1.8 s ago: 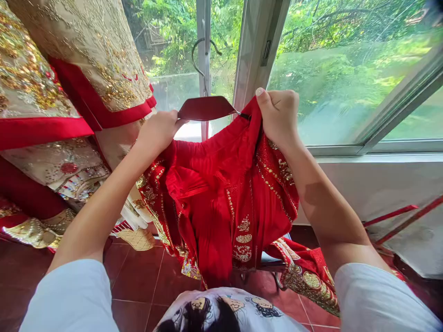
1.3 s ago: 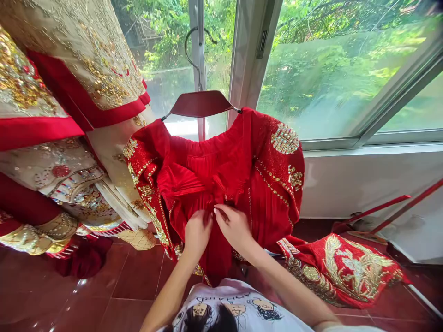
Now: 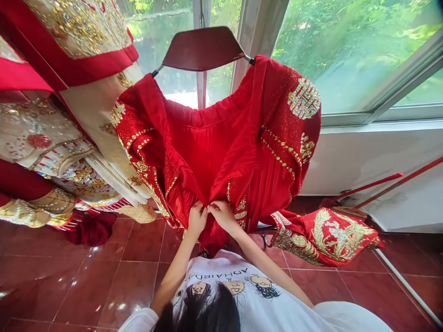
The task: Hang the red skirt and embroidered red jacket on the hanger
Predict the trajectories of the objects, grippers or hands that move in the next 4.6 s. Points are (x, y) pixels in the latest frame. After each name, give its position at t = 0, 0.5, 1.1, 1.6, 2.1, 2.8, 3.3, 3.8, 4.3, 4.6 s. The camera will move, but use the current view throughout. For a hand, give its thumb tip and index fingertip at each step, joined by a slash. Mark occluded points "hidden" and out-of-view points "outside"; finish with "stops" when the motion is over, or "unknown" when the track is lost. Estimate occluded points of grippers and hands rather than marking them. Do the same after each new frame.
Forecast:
left hand: (206, 206)/(208, 212) (202, 202)/(199, 199) unknown
right hand: (208, 207)/(211, 212) (205, 197)/(204, 203) (203, 172)/(201, 180) (208, 174)/(204, 180) (205, 164)/(203, 168) (203, 181)/(208, 185) (205, 185)/(207, 189) (204, 187)/(209, 191) (212, 184)/(216, 190) (206, 185)/(212, 190)

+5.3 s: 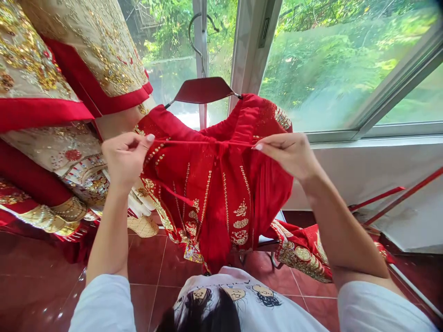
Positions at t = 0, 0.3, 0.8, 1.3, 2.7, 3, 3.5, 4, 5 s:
left hand: (156, 135)/(149, 149) (161, 141)/(157, 149) (199, 146)/(199, 152) (183, 125)/(173, 127) (207, 132)/(207, 137) (204, 135)/(205, 136) (195, 137)/(191, 141) (190, 134)/(185, 133) unknown
right hand: (256, 146)/(253, 149) (244, 147)/(244, 153) (225, 141)/(222, 144) (226, 125)/(232, 122) (212, 126)/(201, 104) (212, 128)/(203, 100) (223, 127)/(216, 92) (221, 126)/(212, 104) unknown

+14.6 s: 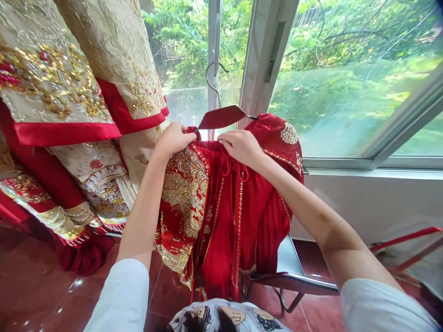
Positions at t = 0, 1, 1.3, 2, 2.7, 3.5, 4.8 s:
gold-embroidered red jacket: (181, 203) (184, 201) (182, 201) (183, 197) (182, 191) (182, 191) hidden
left hand: (193, 139)/(189, 142) (201, 133)/(199, 123) (207, 133)/(207, 116) (218, 134)/(227, 137) (219, 135)/(231, 127) (222, 131)/(233, 124) (242, 121)/(250, 109)
right hand: (222, 136)/(217, 142) (209, 141)/(211, 142) (218, 134)/(214, 140) (221, 132)/(215, 131) (254, 116)/(247, 110) (224, 135)/(227, 134) unknown

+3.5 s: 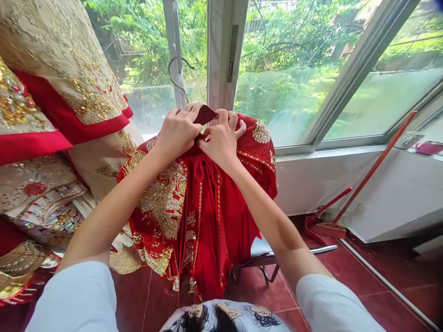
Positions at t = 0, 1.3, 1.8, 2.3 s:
dark red clip hanger: (203, 113) (194, 110) (192, 111) (200, 116)
left hand: (196, 133)/(206, 126) (214, 122)/(220, 109) (219, 124)/(212, 117) (218, 110)/(214, 108)

